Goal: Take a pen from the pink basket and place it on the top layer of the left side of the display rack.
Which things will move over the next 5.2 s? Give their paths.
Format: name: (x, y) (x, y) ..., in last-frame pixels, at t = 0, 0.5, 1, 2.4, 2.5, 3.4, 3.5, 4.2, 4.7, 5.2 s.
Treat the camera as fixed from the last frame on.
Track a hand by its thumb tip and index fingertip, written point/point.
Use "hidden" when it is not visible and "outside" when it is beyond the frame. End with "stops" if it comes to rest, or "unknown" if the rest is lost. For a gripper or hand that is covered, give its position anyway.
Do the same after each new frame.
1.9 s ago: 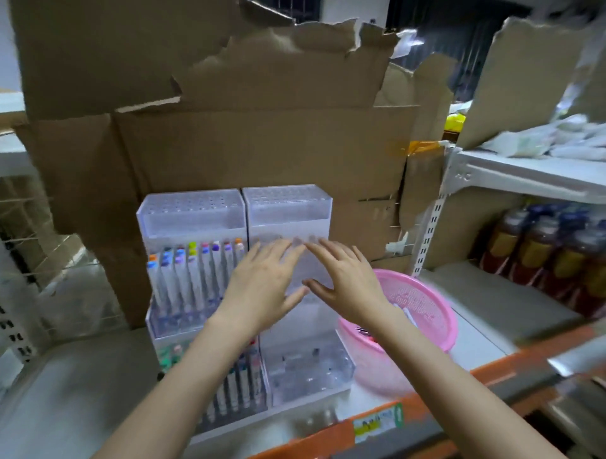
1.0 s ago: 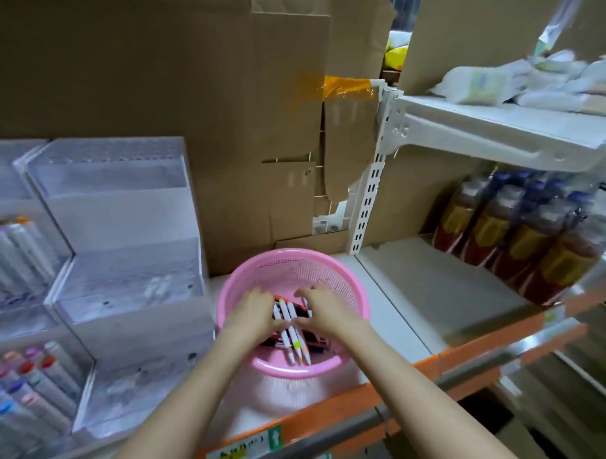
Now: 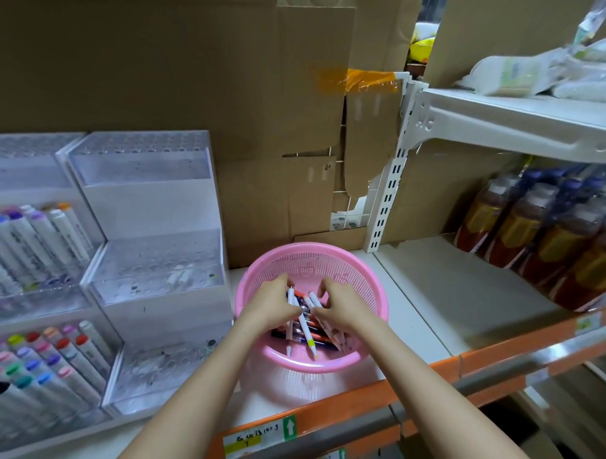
white marker with reddish-brown band: (290, 322) (290, 309) (278, 247) outside outside outside outside stops
white marker with tan band: (323, 320) (318, 301) (287, 251) outside outside outside outside outside (2, 256) (7, 264)
left hand: (297, 309)/(295, 286) (294, 291)/(298, 271) (279, 238)/(285, 216) outside outside outside outside outside outside outside
right hand: (312, 308)/(320, 294) (310, 290)/(306, 265) (282, 241)/(281, 211) outside outside outside outside outside (16, 238)/(7, 219) (15, 230)/(27, 221)

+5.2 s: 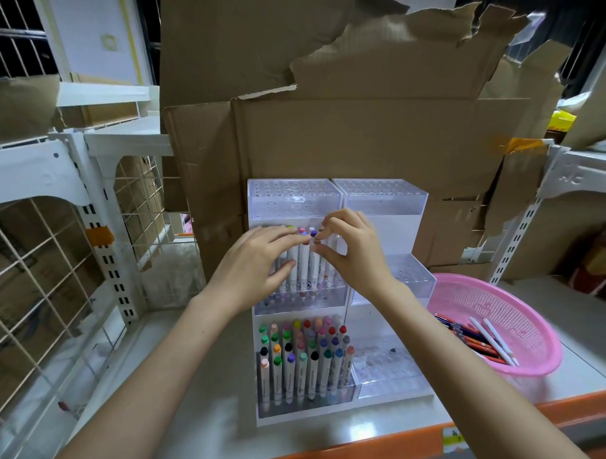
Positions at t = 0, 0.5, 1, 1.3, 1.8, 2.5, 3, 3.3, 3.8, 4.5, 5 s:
white marker with yellow-green cap: hidden hidden hidden (454, 352) (454, 352) (452, 339) (453, 342) (455, 326) (480, 280) (376, 228) (314, 223)
white marker with pale cap: hidden hidden hidden hidden (494, 346) (486, 348) (482, 341) (484, 328) (494, 279) (402, 227) (340, 221)
left hand: (294, 260)/(307, 233) (298, 259)/(307, 232) (401, 266)/(392, 240) (474, 309)/(481, 275) (457, 338)/(444, 318) (458, 331)/(454, 305) (460, 327)/(458, 319) (458, 314)/(456, 294) (480, 272)/(487, 249) (375, 215)/(375, 185) (318, 204)/(311, 180)
right hand: (312, 244)/(322, 238) (309, 256)/(305, 227) (396, 270)/(393, 232) (478, 302)/(473, 266) (487, 329)/(475, 311) (473, 330)/(470, 326) (471, 331)/(460, 314) (468, 317)/(459, 294) (482, 275)/(479, 250) (389, 225)/(391, 192) (330, 217)/(336, 187)

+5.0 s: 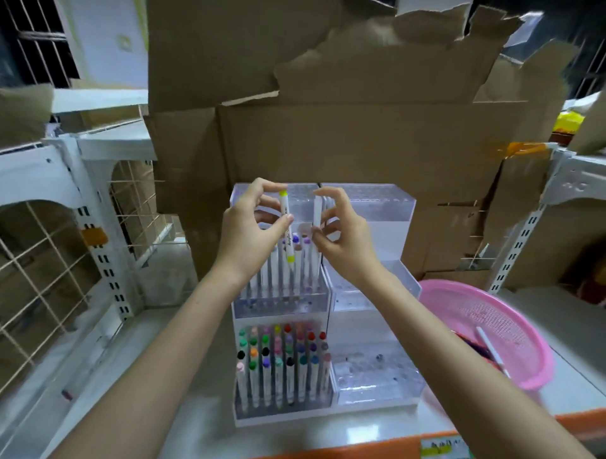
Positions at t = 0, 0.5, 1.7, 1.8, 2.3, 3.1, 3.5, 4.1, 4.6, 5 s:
white marker with yellow-green cap: (287, 232) (302, 247) (306, 264) (306, 265) (307, 273) stops
white marker with pale cap: (316, 229) (322, 236) (321, 241) (322, 241) (324, 242) (319, 260) (316, 269) stops
left hand: (294, 212)/(287, 188) (311, 231)/(304, 212) (315, 241)/(311, 231) (315, 245)/(312, 234) (312, 257)/(307, 245) (289, 262)/(305, 239) (291, 258)/(306, 239) (289, 260)/(305, 239) (295, 275)/(307, 239) (347, 276)/(342, 234)
right hand: (310, 224)/(315, 195) (318, 232)/(325, 203) (317, 238)/(323, 208) (317, 239)/(323, 207) (319, 240)/(325, 208) (315, 255)/(318, 227) (315, 256)/(314, 239) (316, 253)/(316, 240) (310, 264)/(310, 231) (343, 267)/(345, 226)

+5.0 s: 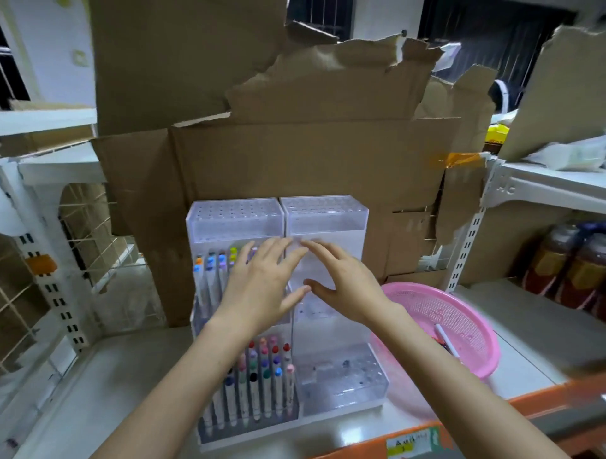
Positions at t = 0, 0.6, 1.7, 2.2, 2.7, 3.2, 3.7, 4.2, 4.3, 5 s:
white marker with peach cap: (420, 346) (420, 346) (417, 339) (420, 324) (424, 282) (299, 250) (200, 264) (191, 274) (192, 275) (198, 289)
white marker with light brown band: (448, 343) hidden (443, 343) (443, 326) (430, 284) (324, 250) (231, 258) (210, 272) stops
left hand: (307, 286)/(301, 246) (444, 329)/(439, 295) (417, 343)/(420, 338) (423, 325)/(422, 296) (425, 280)/(435, 251) (306, 240)/(306, 206) (208, 253)/(202, 218) (203, 264)/(193, 233) (203, 264)/(191, 234) (206, 274)/(204, 253)
right hand: (304, 278)/(303, 238) (428, 324)/(423, 291) (437, 338)/(424, 324) (436, 329)/(426, 300) (416, 282)/(413, 252) (315, 250)/(312, 211) (229, 256)/(228, 215) (208, 267)/(211, 230) stops

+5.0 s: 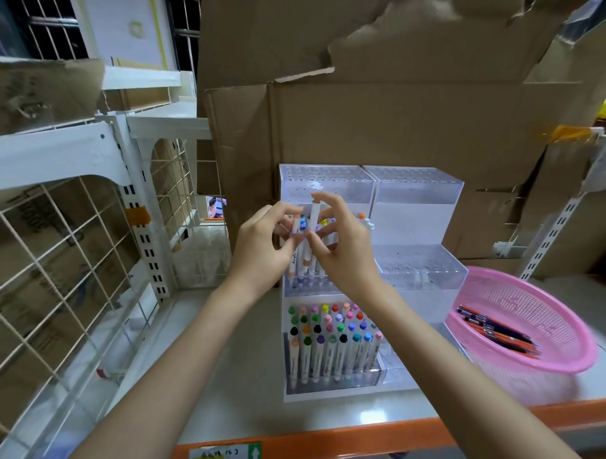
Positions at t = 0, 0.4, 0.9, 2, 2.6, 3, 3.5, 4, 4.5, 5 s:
white marker with peach cap: (294, 248) (293, 261) stops
white marker with light brown band: (311, 235) (310, 239) (307, 243) (302, 261) stops
left hand: (301, 234)/(303, 213) (298, 251)/(296, 236) (292, 254)/(293, 228) (289, 258)/(294, 226) (303, 256)/(305, 211) (394, 245)/(387, 194) (526, 281)/(513, 238) (481, 339)/(473, 321) (469, 332)/(462, 317) (494, 331)/(479, 321)
right hand: (305, 230)/(314, 192) (307, 234)/(313, 198) (308, 229)/(308, 204) (301, 237)/(307, 232) (302, 245)/(305, 212) (379, 241)/(380, 212) (500, 284)/(495, 254) (503, 325)/(487, 306) (496, 336)/(492, 330) (491, 330)/(483, 324)

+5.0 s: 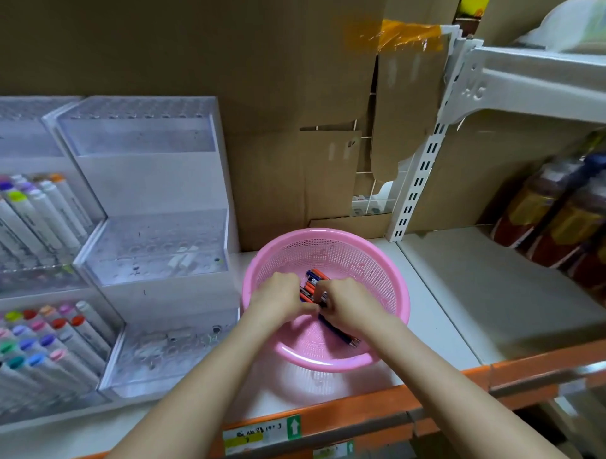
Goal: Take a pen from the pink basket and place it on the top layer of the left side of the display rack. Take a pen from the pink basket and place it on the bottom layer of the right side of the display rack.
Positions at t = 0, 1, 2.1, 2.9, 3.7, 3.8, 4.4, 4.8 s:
dark navy pen: hidden hidden (304, 284) (106, 315) (58, 356) (60, 360) (88, 363) (100, 367)
orange-red pen: hidden hidden (320, 285) (161, 306) (112, 342) (112, 344) (117, 348) (118, 345)
left hand: (318, 308)/(295, 298) (318, 301)/(305, 294) (308, 258)/(316, 235) (108, 283)/(104, 254) (76, 331)/(63, 312) (74, 334)/(63, 316) (87, 339)/(100, 315) (96, 341)/(114, 316)
right hand: (320, 305)/(315, 298) (315, 285)/(320, 285) (315, 251)/(308, 247) (151, 270)/(151, 263) (113, 316)/(110, 311) (112, 317)/(111, 310) (116, 319)/(118, 311) (116, 315)/(117, 309)

